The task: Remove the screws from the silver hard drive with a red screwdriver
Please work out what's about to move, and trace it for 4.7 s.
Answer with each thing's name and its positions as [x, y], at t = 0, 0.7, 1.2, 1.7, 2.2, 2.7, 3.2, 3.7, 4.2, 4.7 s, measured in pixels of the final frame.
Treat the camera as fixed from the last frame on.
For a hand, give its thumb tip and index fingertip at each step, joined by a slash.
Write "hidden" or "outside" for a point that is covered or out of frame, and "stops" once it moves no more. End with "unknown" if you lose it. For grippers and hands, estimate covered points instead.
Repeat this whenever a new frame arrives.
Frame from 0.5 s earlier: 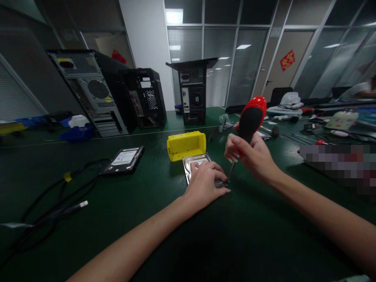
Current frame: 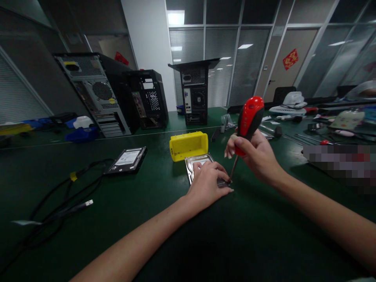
right hand: [232, 139]/[234, 131] [237, 135]/[238, 133] [245, 130]/[232, 128] [243, 132]/[238, 126] [238, 135]/[238, 132] [239, 132]/[242, 128] [244, 130]/[234, 126] [236, 137]/[244, 130] [242, 132]/[235, 127] [241, 133]/[232, 125]

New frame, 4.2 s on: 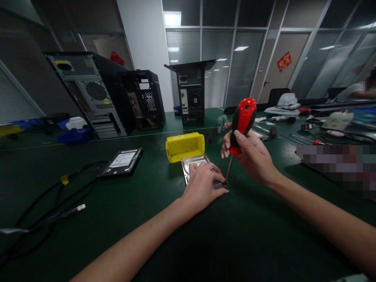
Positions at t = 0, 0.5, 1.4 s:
red and black screwdriver: [239, 139] [237, 138] [252, 165]
left hand: [230, 192]/[227, 186] [229, 192]/[226, 185] [142, 197]/[146, 197]
right hand: [236, 134]/[230, 128] [235, 134]/[227, 127] [244, 154]/[245, 151]

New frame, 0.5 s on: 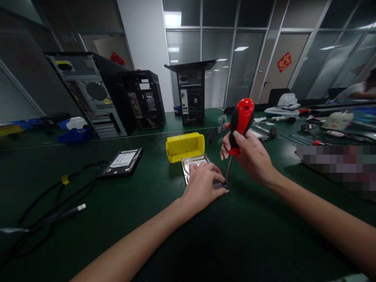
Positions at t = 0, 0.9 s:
red and black screwdriver: [237, 139] [252, 165]
left hand: [229, 192]/[226, 185] [142, 197]/[146, 197]
right hand: [235, 134]/[227, 127] [244, 154]/[245, 151]

